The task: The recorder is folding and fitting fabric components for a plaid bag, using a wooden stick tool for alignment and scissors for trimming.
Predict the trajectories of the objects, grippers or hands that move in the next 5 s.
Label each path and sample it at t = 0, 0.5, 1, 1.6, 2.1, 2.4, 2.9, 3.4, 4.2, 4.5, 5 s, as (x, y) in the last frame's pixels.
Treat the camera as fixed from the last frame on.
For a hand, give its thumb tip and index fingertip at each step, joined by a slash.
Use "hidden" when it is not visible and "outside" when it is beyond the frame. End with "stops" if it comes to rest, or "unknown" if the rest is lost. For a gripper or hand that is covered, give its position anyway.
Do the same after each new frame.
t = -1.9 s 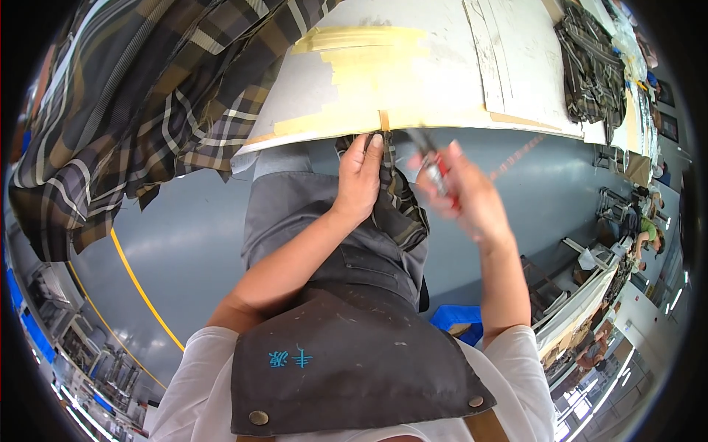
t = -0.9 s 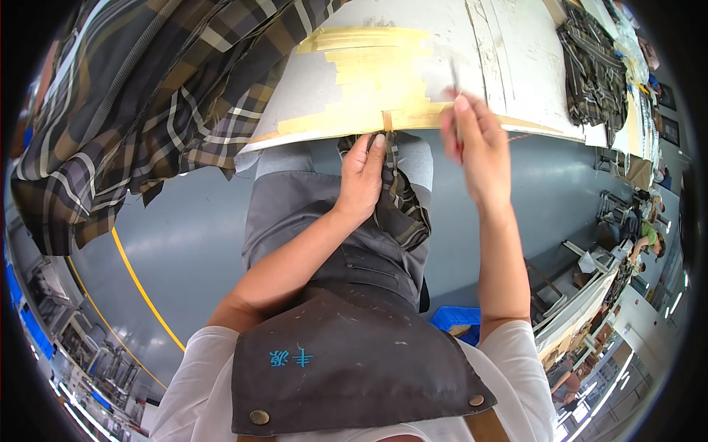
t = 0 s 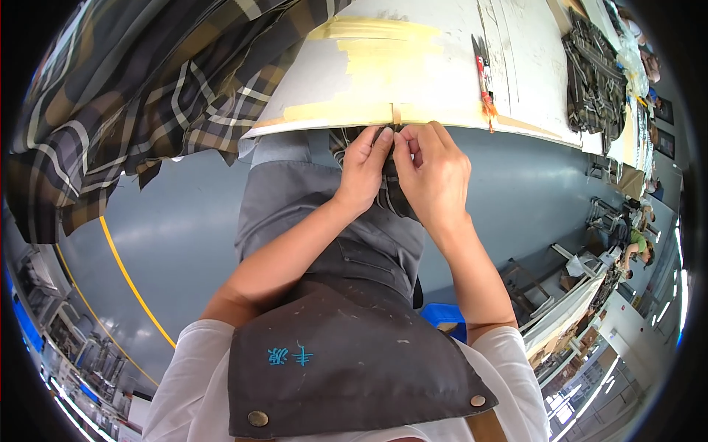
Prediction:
small plaid fabric bag piece: (391, 186) (396, 184) (403, 183) (396, 185) (405, 182) (395, 184) (395, 193) (401, 186) (392, 191) (396, 191) (409, 186)
left hand: (388, 132)/(399, 122) (394, 133)/(404, 120) (395, 133)/(406, 127) (393, 133)/(403, 123) (395, 132)/(407, 123) (394, 131)/(406, 127) (395, 130)/(408, 135) (389, 131)/(406, 129) (394, 130)/(409, 125) (397, 127)/(415, 124) (412, 130)/(428, 123)
right hand: (400, 141)/(410, 140) (401, 138)/(413, 141) (409, 131)/(410, 134) (392, 142)/(412, 130) (420, 127)/(425, 132) (396, 172)/(417, 169) (404, 158)/(413, 163) (415, 134)/(413, 142) (394, 149)/(414, 132) (405, 140)/(417, 137) (416, 134)/(431, 133)

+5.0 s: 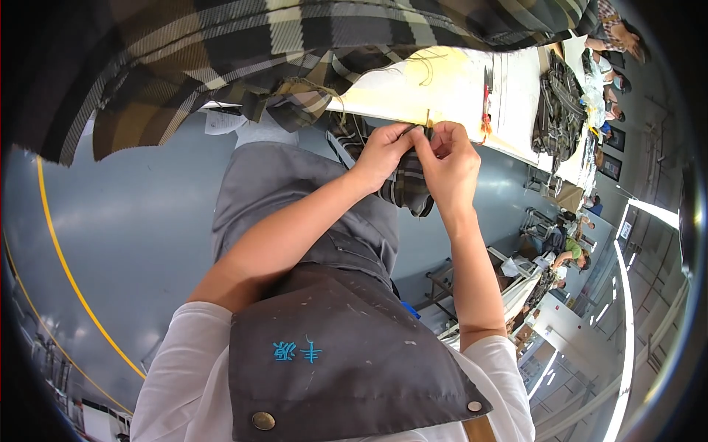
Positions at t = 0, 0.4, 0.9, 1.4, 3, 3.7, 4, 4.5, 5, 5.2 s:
small plaid fabric bag piece: (407, 180) (413, 176) (412, 178) (409, 179) (390, 172) (392, 180) (405, 208) (408, 223) stops
right hand: (425, 135)/(436, 137) (437, 135)/(436, 136) (425, 132)/(429, 133) (416, 144)/(425, 136) (406, 130)/(417, 135) (392, 217)/(402, 208) (392, 250)/(408, 243) (390, 275)/(401, 268) (394, 272)/(401, 269) (395, 269)/(410, 263)

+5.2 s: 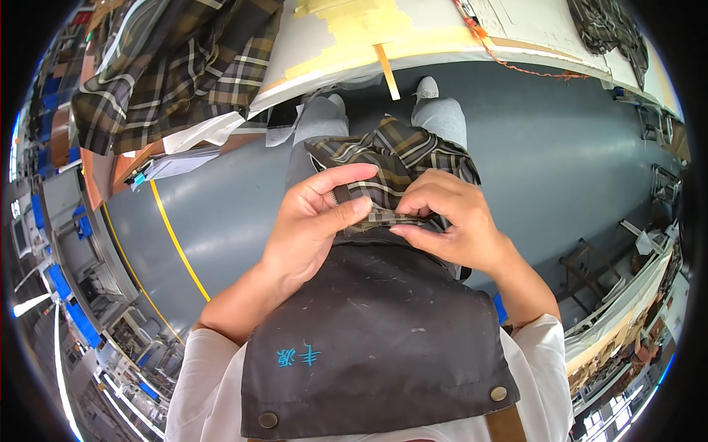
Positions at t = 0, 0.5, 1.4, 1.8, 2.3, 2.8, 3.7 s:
small plaid fabric bag piece: (395, 166) (383, 170) (373, 176) (371, 175) (373, 211) (367, 204) (370, 183)
left hand: (368, 206)/(373, 170) (362, 216)/(367, 173) (334, 201)/(364, 165) (340, 201)/(350, 142) (351, 223)/(363, 164) (353, 203)/(356, 155) (357, 205)/(369, 143)
right hand: (405, 225)/(410, 213) (425, 216)/(418, 203) (414, 200)/(412, 187) (407, 198)/(410, 181) (408, 213)/(404, 214) (394, 218)/(397, 218) (400, 203)/(413, 190)

